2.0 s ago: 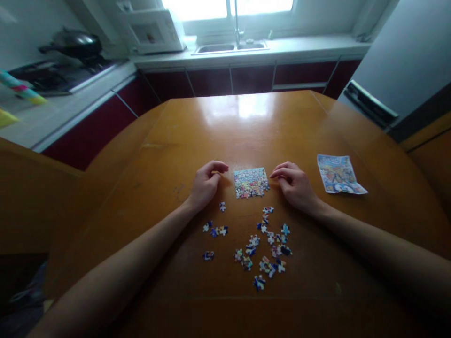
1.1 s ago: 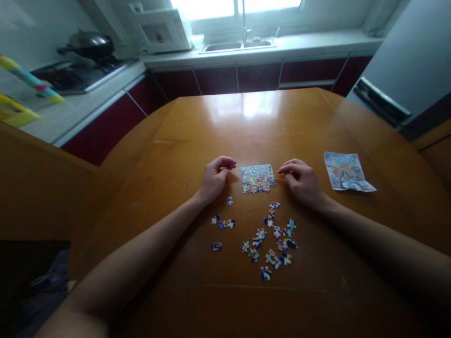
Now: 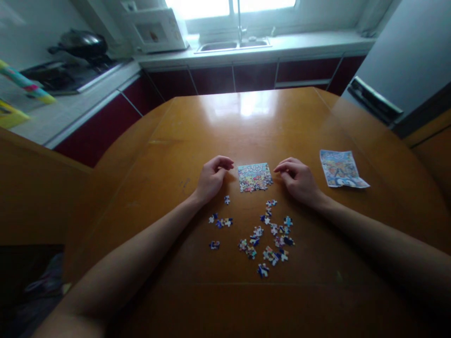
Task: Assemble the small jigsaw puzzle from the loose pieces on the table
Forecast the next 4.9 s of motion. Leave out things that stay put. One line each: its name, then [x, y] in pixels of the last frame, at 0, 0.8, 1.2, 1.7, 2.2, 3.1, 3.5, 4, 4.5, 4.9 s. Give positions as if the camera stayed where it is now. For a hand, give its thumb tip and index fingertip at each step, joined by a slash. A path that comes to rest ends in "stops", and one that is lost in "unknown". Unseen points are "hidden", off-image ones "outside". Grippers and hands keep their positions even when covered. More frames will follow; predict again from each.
pale multicolored puzzle piece: [268, 253] [268, 253] [268, 253] [268, 253] [268, 253] [268, 253] [268, 253] [268, 253] [265, 254] [274, 182]
right hand: [282, 172]/[276, 175] [282, 173]/[275, 174] [280, 194]/[275, 195] [283, 220]/[284, 225] [300, 204]/[298, 212] [289, 216]/[288, 220] [284, 222]/[283, 228] [272, 250]/[271, 255] [272, 251]/[274, 259] [281, 182]/[278, 184]

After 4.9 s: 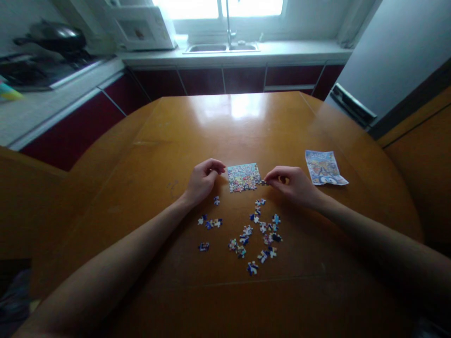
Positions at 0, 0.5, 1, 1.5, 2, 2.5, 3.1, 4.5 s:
left hand: [217, 173]/[224, 170] [217, 173]/[224, 170] [217, 173]/[224, 170] [217, 173]/[224, 170] [217, 173]/[224, 170] [218, 174]/[225, 171] [232, 191]/[242, 179] [217, 175]/[225, 168]
right hand: [269, 182]/[266, 184] [264, 183]/[260, 186] [266, 184]/[260, 185] [267, 182]/[260, 184] [268, 180]/[261, 185] [267, 183]/[261, 188] [259, 189]/[259, 185] [264, 176]/[264, 180]

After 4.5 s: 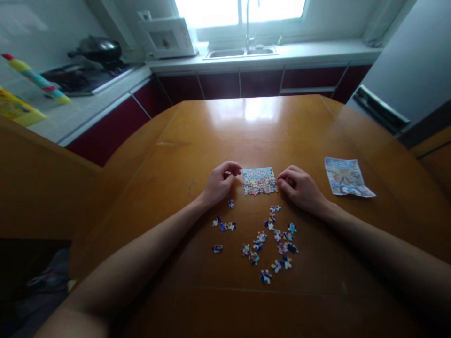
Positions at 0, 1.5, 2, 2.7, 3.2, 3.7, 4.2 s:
right hand: [280, 181]/[279, 185] [280, 181]/[279, 184] [279, 181]/[279, 184] [279, 182]/[280, 186] [283, 238]/[284, 246] [282, 247]/[283, 249] [283, 250]/[283, 253]

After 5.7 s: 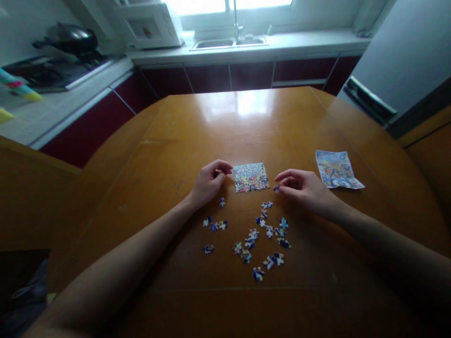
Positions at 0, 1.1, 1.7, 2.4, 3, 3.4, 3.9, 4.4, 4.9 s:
pink and purple puzzle piece: [277, 188] [281, 213] stops
left hand: [224, 175]/[231, 171] [224, 176]/[232, 172] [229, 176]/[232, 174] [215, 234]/[215, 229] [209, 231]/[216, 239] [208, 230]/[210, 227] [208, 226]/[209, 225] [235, 241]/[236, 234] [256, 237]/[255, 233]
right hand: [278, 190]/[275, 185] [281, 210]/[282, 211] [279, 182]/[276, 182] stops

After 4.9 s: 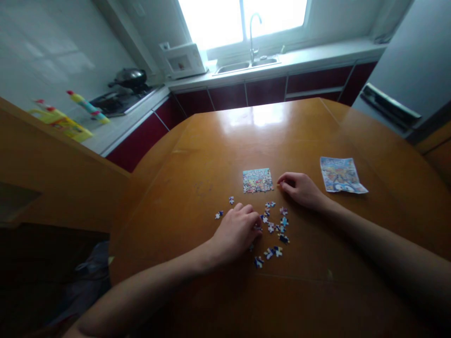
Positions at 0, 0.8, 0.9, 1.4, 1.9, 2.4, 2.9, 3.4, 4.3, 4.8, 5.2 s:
white and blue puzzle piece: [257, 228] [243, 191] [243, 189] [246, 193] stops
left hand: [259, 232]/[258, 228] [241, 192]/[244, 191] [242, 194]/[246, 188] [246, 194]/[249, 193] [246, 195]/[246, 190] [246, 197]/[249, 192] [245, 197]/[249, 193] [238, 193]/[249, 197] [238, 191]/[248, 195] [238, 191]/[249, 195] [236, 189]/[246, 191]
right hand: [281, 185]/[278, 187] [281, 185]/[278, 186] [281, 185]/[278, 186] [280, 185]/[278, 187] [281, 185]/[278, 187] [281, 185]/[278, 187] [281, 186]/[279, 188] [281, 185]/[278, 187] [281, 185]/[279, 187] [281, 185]/[278, 187] [274, 195]/[270, 195]

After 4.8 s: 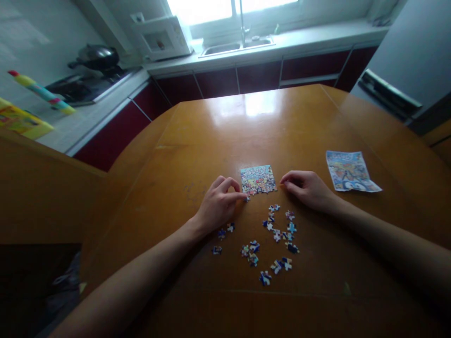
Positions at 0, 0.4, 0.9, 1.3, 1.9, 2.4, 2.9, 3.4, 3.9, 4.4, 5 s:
white and dark patterned puzzle piece: [271, 211] [271, 211] [271, 210] [277, 193] [273, 191] [255, 196] stops
left hand: [237, 194]/[250, 198] [234, 192]/[246, 194] [232, 191]/[244, 194] [238, 194]/[247, 197] [238, 196]/[248, 201] [237, 197]/[249, 201] [238, 197]/[250, 197] [242, 200]/[254, 200] [239, 200]/[253, 199] [240, 202]/[255, 194] [236, 192]/[248, 181]
right hand: [285, 185]/[282, 187] [279, 197]/[274, 197] [270, 216]/[274, 219] [278, 192]/[277, 191] [273, 194]/[274, 191] [256, 197]/[256, 197] [256, 198]/[254, 196] [267, 190]/[259, 194] [268, 186]/[259, 193] [281, 169]/[272, 172] [280, 169]/[273, 172]

